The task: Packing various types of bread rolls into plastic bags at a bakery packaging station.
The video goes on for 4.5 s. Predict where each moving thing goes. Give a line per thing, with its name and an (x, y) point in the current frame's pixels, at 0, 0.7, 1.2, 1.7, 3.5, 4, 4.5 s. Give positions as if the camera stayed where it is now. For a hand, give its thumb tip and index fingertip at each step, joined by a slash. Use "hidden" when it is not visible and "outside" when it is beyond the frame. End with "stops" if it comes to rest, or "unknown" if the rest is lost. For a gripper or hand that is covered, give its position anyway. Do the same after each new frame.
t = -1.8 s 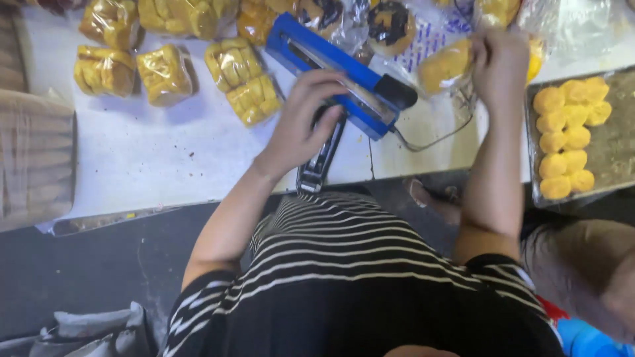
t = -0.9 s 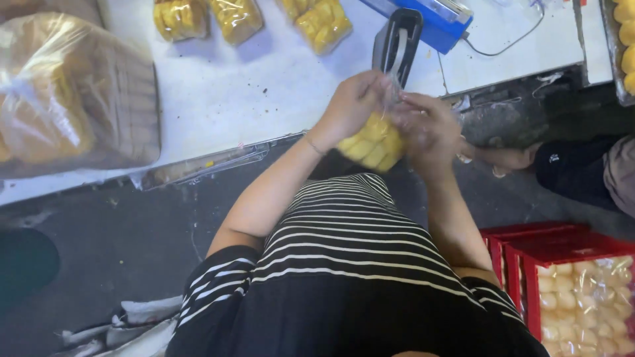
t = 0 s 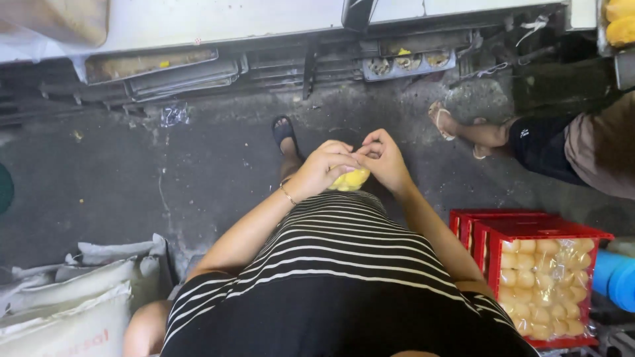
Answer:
clear bag of yellow rolls: (348, 177) (343, 173) (320, 82) (330, 27) outside stops
left hand: (353, 169)/(359, 166) (340, 161)/(338, 159) (305, 42)/(303, 38) outside outside outside outside
right hand: (358, 156)/(363, 144) (346, 157)/(346, 160) outside outside unknown

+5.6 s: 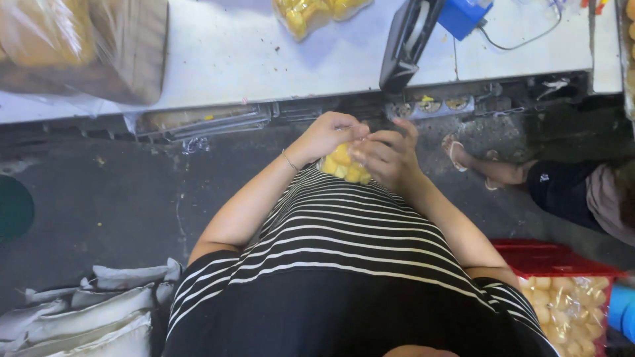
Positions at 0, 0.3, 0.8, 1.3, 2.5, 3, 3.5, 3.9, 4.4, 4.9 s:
clear bag of yellow rolls: (347, 162) (373, 212) (384, 241) (370, 223) (404, 90) outside outside stops
clear bag of yellow rolls: hidden hidden hidden hidden hidden outside outside (490, 12) (362, 110) (373, 173)
left hand: (364, 129)/(365, 136) (393, 218)/(393, 211) (397, 253)/(399, 248) (375, 226)/(372, 222) (403, 68)/(401, 67) outside outside outside (389, 68)/(385, 67) (383, 161)/(389, 165)
right hand: (355, 158)/(355, 157) (388, 205)/(387, 204) (404, 232)/(405, 225) (384, 223)/(384, 223) (407, 38)/(424, 29) outside outside outside (377, 96)/(379, 98) (372, 147)/(385, 129)

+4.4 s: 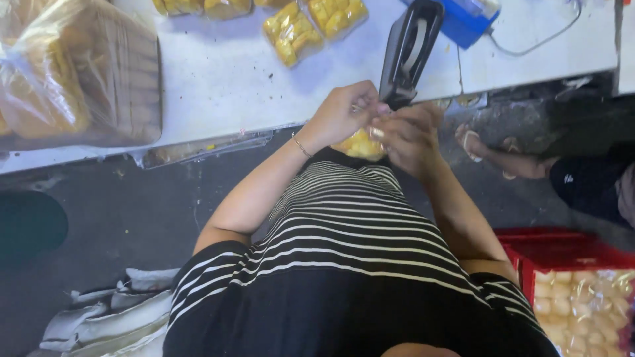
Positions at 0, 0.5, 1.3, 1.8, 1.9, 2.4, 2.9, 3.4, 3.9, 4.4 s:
clear bag of yellow rolls: (361, 142) (377, 192) (377, 238) (357, 184) (356, 171) (373, 127) outside outside stops
clear bag of yellow rolls: hidden hidden hidden hidden hidden hidden hidden outside (403, 79) (346, 177)
left hand: (384, 109)/(380, 107) (383, 203)/(389, 205) (382, 243)/(378, 244) (351, 180)/(346, 177) (348, 164)/(343, 159) (366, 97)/(362, 101) outside outside (395, 32)/(405, 40) (361, 144)/(352, 151)
right hand: (373, 138)/(375, 138) (374, 178)/(386, 159) (385, 237)/(382, 241) (403, 72)/(425, 93) (400, 73)/(423, 93) (375, 98)/(383, 82) (554, 11)/outside outside (412, 68)/(421, 66) (363, 153)/(364, 151)

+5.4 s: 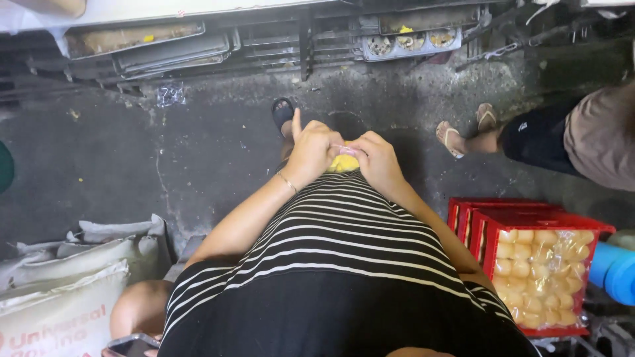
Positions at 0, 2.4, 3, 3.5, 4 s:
clear bag of yellow rolls: (343, 160) outside stops
clear bag of yellow rolls: hidden hidden outside outside (316, 84)
left hand: (342, 150)/(341, 148) outside outside outside (326, 38)/(322, 10)
right hand: (350, 150)/(347, 148) outside outside outside (327, 69)/(326, 64)

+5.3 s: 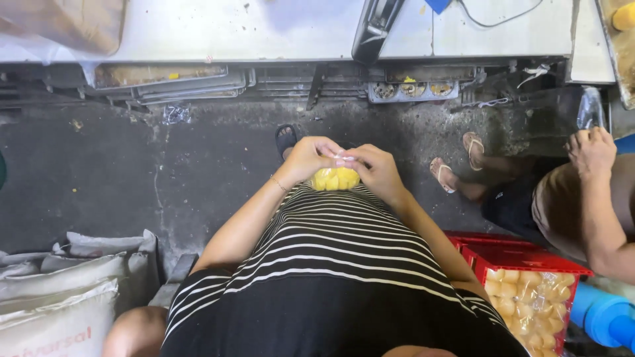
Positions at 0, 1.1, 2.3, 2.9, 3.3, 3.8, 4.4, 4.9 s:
clear bag of yellow rolls: (335, 177) (328, 90) outside stops
clear bag of yellow rolls: hidden hidden outside outside (314, 58) (321, 143) (331, 216) (331, 169)
left hand: (347, 165)/(346, 153) outside outside outside (304, 7)/(309, 15) (327, 133)/(327, 126) (334, 208)/(334, 199) (327, 150)/(319, 152)
right hand: (344, 163)/(344, 155) (380, 41)/(385, 45) outside outside (315, 40)/(320, 26) (329, 125)/(331, 120) (340, 209)/(337, 202) (343, 129)/(364, 128)

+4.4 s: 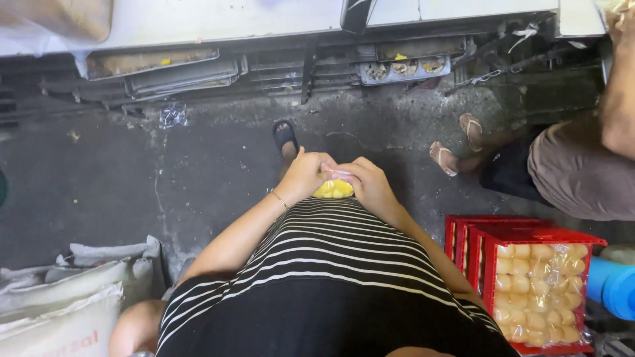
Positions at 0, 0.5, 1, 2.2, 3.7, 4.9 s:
clear bag of yellow rolls: (333, 186) (329, 139) (310, 35) outside hidden hidden
clear bag of yellow rolls: hidden hidden hidden outside (317, 95) (322, 193)
left hand: (336, 176)/(335, 168) (324, 117)/(317, 120) (301, 2)/(290, 10) outside (313, 44)/(320, 63) (332, 177)/(333, 165)
right hand: (343, 176)/(338, 169) (339, 98)/(359, 94) (351, 10)/(362, 17) outside (339, 74)/(334, 76) (332, 180)/(337, 164)

